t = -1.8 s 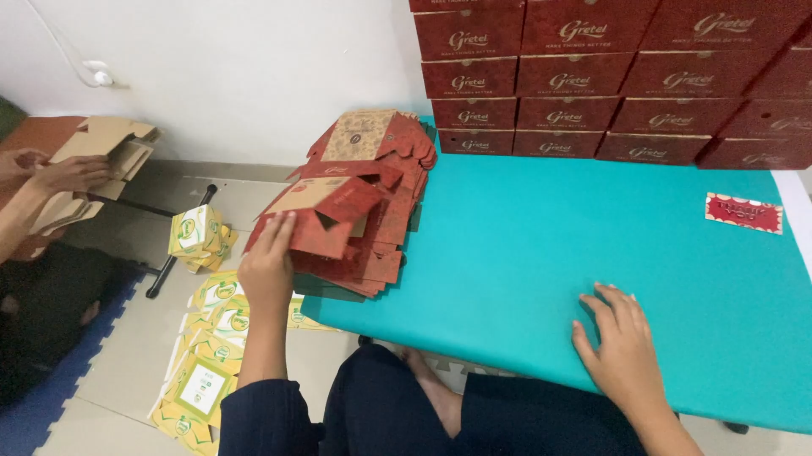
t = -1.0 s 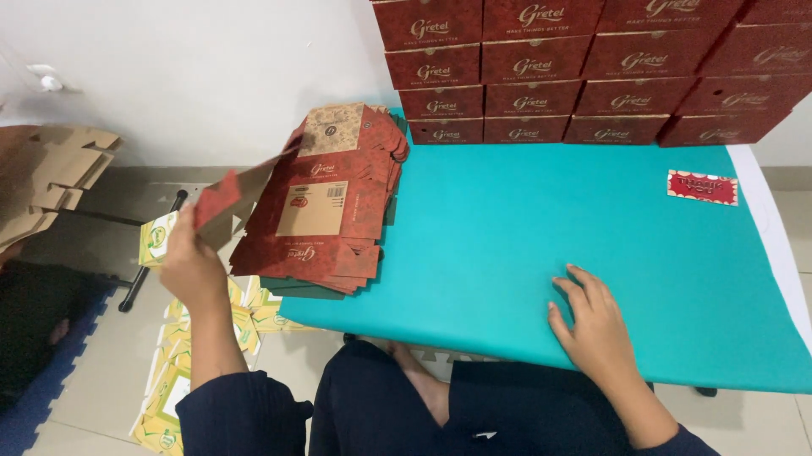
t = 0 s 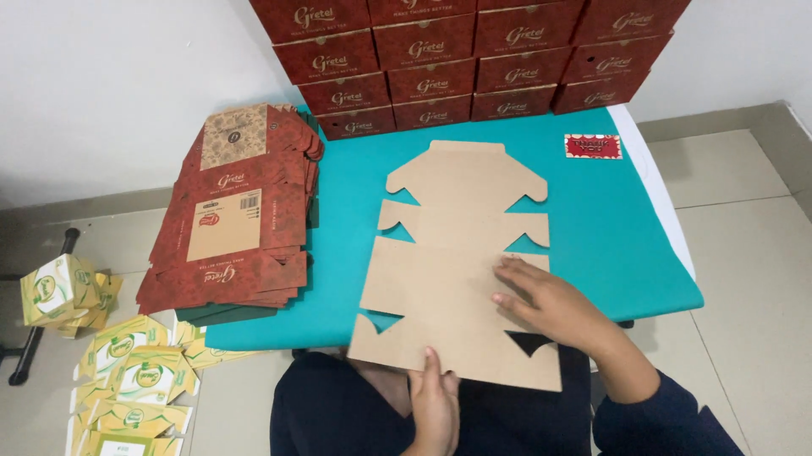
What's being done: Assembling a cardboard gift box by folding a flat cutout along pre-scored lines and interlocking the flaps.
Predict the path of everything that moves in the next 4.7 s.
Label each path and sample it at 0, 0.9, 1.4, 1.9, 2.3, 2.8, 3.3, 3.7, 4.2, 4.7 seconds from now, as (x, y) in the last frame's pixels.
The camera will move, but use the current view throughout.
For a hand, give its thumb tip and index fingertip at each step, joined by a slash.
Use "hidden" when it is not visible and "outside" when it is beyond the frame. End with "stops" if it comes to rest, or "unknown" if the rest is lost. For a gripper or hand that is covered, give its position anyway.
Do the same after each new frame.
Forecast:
red and brown cardboard box cutout: (459, 260) (480, 218) (481, 216) (477, 215) (481, 213) (484, 218) (480, 235) stops
left hand: (426, 355)/(424, 339) (492, 349)/(485, 307) (494, 335)/(472, 287) (492, 340)/(471, 288) (485, 336)/(449, 285) (440, 318)/(424, 285) (473, 324)/(460, 286) (498, 322)/(465, 275) (504, 347)/(469, 280) (508, 352)/(466, 283)
right hand: (494, 299)/(499, 274) (501, 285)/(490, 265) (476, 323)/(481, 277) (473, 323)/(485, 278) (487, 322)/(488, 280) (523, 299)/(514, 279) (503, 218)/(502, 213) (492, 213)/(489, 195) (483, 301)/(481, 281) (489, 294)/(487, 279)

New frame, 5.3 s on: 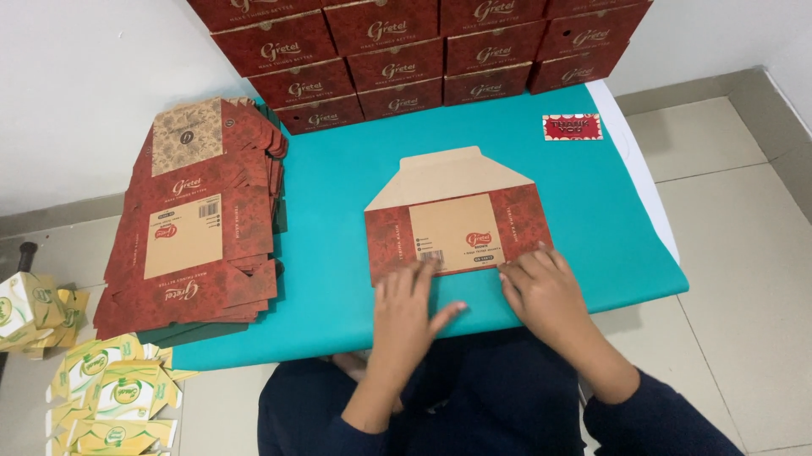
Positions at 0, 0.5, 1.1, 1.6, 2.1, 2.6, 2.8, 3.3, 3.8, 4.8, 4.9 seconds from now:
red and brown cardboard box cutout: (454, 218) (461, 223) (472, 220) (453, 213) (451, 201) (452, 201) (453, 201) (452, 202) (452, 200) (515, 106) (492, 165)
left hand: (465, 305)/(433, 257) (408, 267)/(374, 243) (411, 284)/(364, 239) (386, 251)/(360, 229) (474, 296)/(445, 257) (466, 297)/(440, 259) (451, 295)/(427, 261) (435, 286)/(428, 259) (440, 286)/(428, 258) (408, 295)/(399, 273) (393, 299)/(376, 278)
right hand: (505, 276)/(503, 268) (493, 215)/(494, 204) (502, 189)/(498, 178) (460, 259)/(447, 233) (463, 272)/(455, 259) (511, 256)/(508, 247) (517, 257)/(510, 245) (457, 274)/(447, 261) (539, 227)/(542, 217) (595, 170)/(592, 140) (528, 240)/(511, 226)

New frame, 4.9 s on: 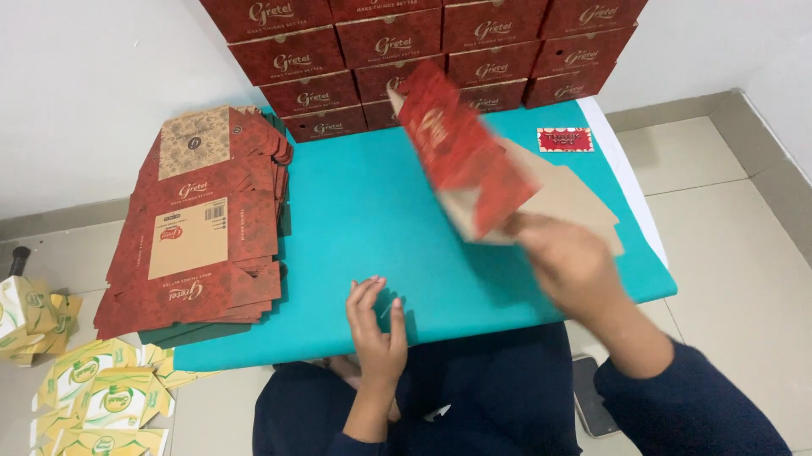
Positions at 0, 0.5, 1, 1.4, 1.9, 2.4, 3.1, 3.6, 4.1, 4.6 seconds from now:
red and brown cardboard box cutout: (495, 171) (464, 238) (462, 236) (465, 235) (466, 234) (468, 236) (463, 228) stops
left hand: (397, 301)/(381, 280) (354, 326)/(364, 295) (360, 288)/(341, 273) (376, 317)/(364, 289) (398, 316)/(368, 288) (434, 351)/(388, 291) (435, 343)/(393, 287) (436, 347)/(393, 287) (437, 341)/(390, 286) (432, 331)/(392, 287)
right hand: (528, 243)/(513, 228) (442, 330)/(444, 294) (391, 324)/(379, 302) (391, 320)/(379, 298) (400, 321)/(391, 291) (461, 328)/(451, 302) (458, 260)/(460, 231) (416, 306)/(407, 279) (472, 300)/(467, 272) (436, 304)/(430, 278)

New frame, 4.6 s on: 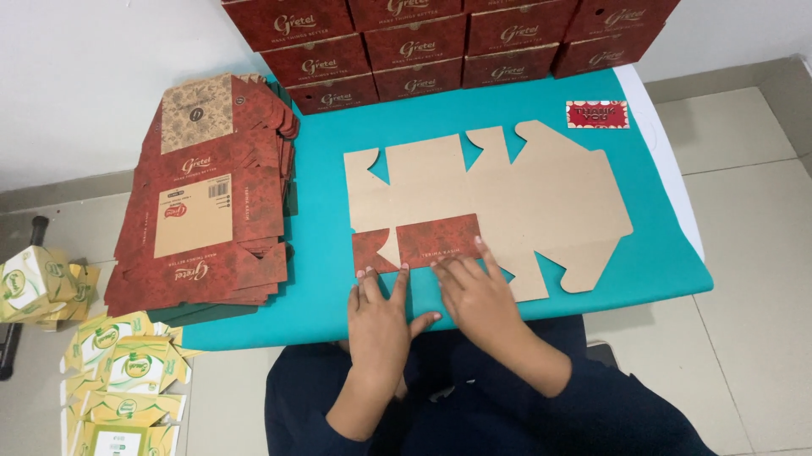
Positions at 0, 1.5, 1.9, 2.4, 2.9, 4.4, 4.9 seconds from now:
left hand: (438, 314)/(397, 268) (520, 311)/(491, 254) (512, 299)/(490, 253) (512, 295)/(491, 253) (535, 291)/(535, 252) (572, 312)/(545, 243) (568, 311)/(543, 245)
right hand: (443, 288)/(437, 261) (513, 244)/(516, 222) (523, 261)/(514, 247) (508, 268)/(497, 249) (531, 264)/(523, 248) (624, 237)/(614, 238) (598, 246)/(585, 244)

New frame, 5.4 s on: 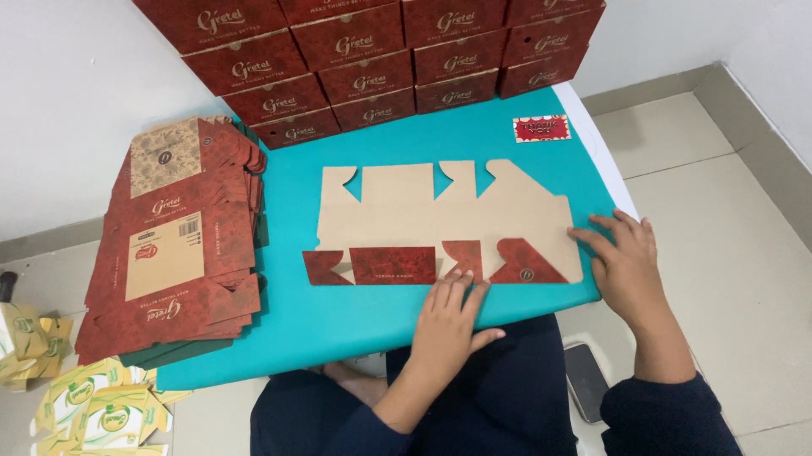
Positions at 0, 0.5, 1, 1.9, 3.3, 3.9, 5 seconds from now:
red and brown cardboard box cutout: (444, 224) (447, 238) (428, 226) (427, 220) (471, 270) (457, 256) (460, 248)
left hand: (506, 333)/(482, 279) (431, 343)/(408, 299) (394, 349)/(392, 339) (391, 341)/(388, 339) (315, 299)/(298, 281) (339, 306)/(331, 287) (369, 314)/(348, 292)
right hand: (602, 259)/(574, 235) (502, 349)/(490, 344) (433, 339)/(427, 329) (472, 339)/(457, 319) (381, 314)/(388, 309) (374, 273)/(364, 249) (419, 310)/(409, 285)

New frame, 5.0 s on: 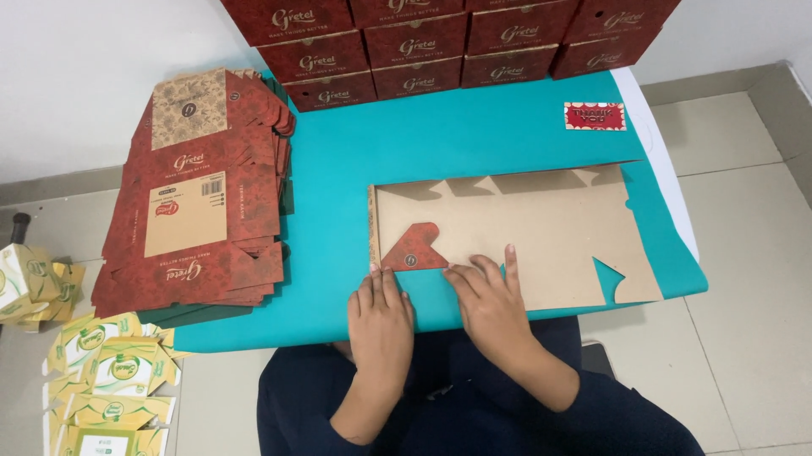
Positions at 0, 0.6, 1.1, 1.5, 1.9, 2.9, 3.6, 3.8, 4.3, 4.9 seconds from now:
red and brown cardboard box cutout: (507, 233) (505, 231) (505, 225) (504, 224) (505, 225) (504, 222) (489, 220) stops
left hand: (403, 293)/(382, 269) (442, 302)/(440, 264) (453, 303)/(443, 267) (454, 302)/(450, 258) (457, 301)/(450, 259) (498, 297)/(488, 257) (496, 302)/(479, 263) (488, 301)/(469, 266) (523, 309)/(497, 260) (532, 310)/(499, 262)
right hand: (456, 294)/(448, 268) (473, 328)/(452, 278) (492, 262)/(507, 240) (478, 260)/(480, 244) (488, 281)/(483, 258) (502, 303)/(493, 273) (536, 232)/(546, 210) (534, 235)/(538, 202) (511, 266)/(505, 244) (573, 273)/(569, 257)

